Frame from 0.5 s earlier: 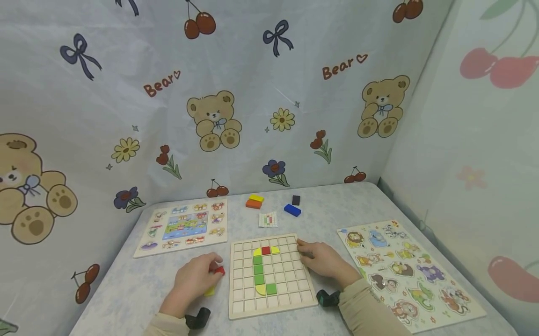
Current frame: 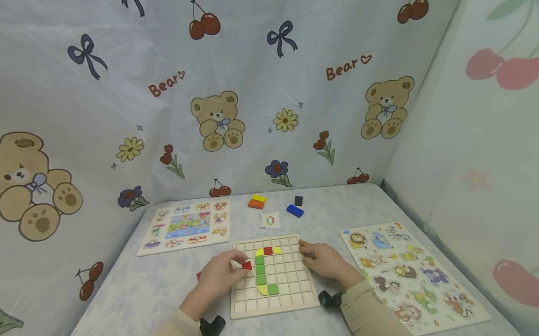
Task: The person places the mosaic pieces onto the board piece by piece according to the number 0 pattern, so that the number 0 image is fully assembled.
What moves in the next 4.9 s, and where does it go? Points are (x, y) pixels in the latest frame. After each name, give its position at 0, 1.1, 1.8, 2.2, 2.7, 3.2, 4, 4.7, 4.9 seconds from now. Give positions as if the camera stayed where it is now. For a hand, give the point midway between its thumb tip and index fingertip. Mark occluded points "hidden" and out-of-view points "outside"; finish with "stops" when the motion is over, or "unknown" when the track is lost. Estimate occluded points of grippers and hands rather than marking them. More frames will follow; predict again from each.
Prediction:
red square mosaic tile: (247, 266) (280, 263) (279, 258) stops
red square mosaic tile: (200, 275) (200, 275) (200, 275) (201, 274) (202, 273) (205, 264) (271, 273) (282, 269) (282, 267)
left hand: (252, 267) (284, 264) (264, 257) (220, 265) (204, 277) (209, 268) (275, 279) (285, 274) (285, 274)

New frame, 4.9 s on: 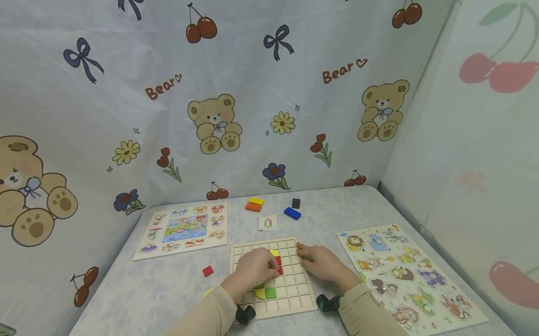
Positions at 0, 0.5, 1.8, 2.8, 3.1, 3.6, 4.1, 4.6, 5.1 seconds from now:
red square mosaic tile: (208, 271) hidden (243, 274) (282, 284) (281, 280) (279, 280) (279, 280) (279, 280) hidden
yellow quarter-circle mosaic tile: (208, 292) (208, 292) (208, 292) (208, 292) (208, 292) (210, 291) (211, 290) (237, 284) (261, 289)
left hand: (282, 277) (238, 258) (246, 280) (285, 291) (284, 287) (246, 270) (214, 294) (239, 286) (286, 290)

